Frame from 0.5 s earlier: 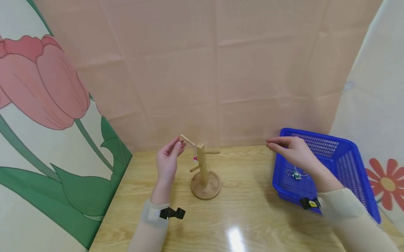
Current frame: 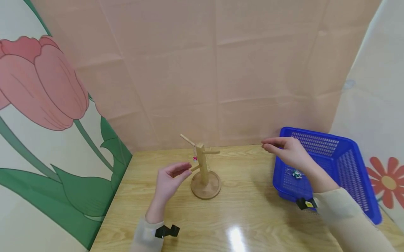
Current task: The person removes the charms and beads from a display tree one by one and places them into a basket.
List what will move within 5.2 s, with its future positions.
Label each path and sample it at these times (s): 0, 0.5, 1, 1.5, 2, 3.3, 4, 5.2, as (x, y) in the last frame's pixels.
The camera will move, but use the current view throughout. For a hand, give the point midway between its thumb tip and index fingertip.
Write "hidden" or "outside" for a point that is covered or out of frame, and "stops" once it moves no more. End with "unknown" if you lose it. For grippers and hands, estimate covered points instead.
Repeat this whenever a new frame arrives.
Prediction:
left hand: (197, 168) (201, 170) (201, 170) (199, 169) (198, 165) (197, 158) stops
right hand: (271, 145) (263, 146) (259, 147) (255, 149) (247, 155) (228, 163) (222, 168) (220, 168)

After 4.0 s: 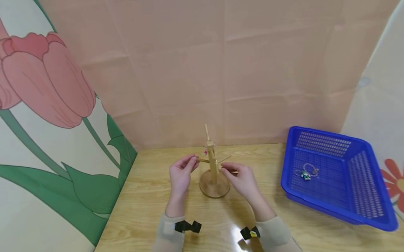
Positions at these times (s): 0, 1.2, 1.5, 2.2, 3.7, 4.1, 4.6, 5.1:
yellow beaded charm bracelet: (217, 166) (217, 166) (217, 166) (217, 166) (219, 165) (221, 164) (225, 163) (227, 162)
right hand: (228, 168) (227, 168) (225, 169) (224, 167) (228, 164) (230, 163) (234, 160) (237, 159)

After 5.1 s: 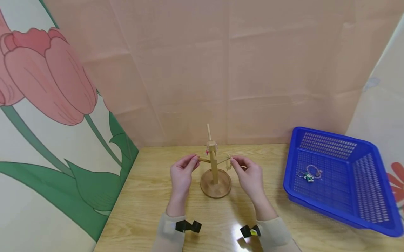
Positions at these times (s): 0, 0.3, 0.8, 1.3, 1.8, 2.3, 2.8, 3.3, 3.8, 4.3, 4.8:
yellow beaded charm bracelet: (229, 162) (229, 161) (232, 161) (237, 159) (240, 158) (241, 159) (241, 160) (241, 160) (248, 158) (263, 151) (278, 149)
right hand: (238, 159) (240, 158) (242, 157) (247, 155) (252, 154) (251, 156) (251, 156) (252, 156) (260, 153) (274, 147) (290, 145)

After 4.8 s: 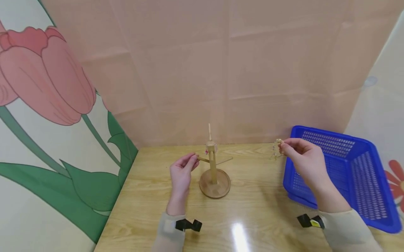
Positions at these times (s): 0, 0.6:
yellow beaded charm bracelet: (278, 148) (296, 145)
right hand: (290, 145) (308, 140)

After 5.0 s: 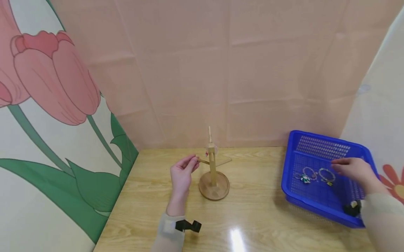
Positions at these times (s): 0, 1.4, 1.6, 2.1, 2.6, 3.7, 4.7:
left hand: (203, 157) (203, 155) (203, 155) (203, 154) (204, 153) (215, 161) (209, 156)
right hand: (342, 164) (313, 149) (308, 149) (297, 151) (287, 153) (267, 152) (245, 155)

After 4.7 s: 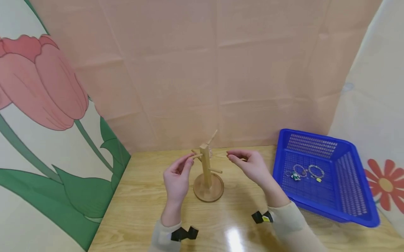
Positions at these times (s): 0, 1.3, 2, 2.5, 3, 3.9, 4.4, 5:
pink beaded charm bracelet: (210, 151) (212, 156) (211, 155) (213, 153) (217, 149) (221, 143) (225, 141) (229, 141)
right hand: (235, 155) (220, 158) (218, 154) (220, 151) (225, 145) (232, 138) (235, 136) (238, 135)

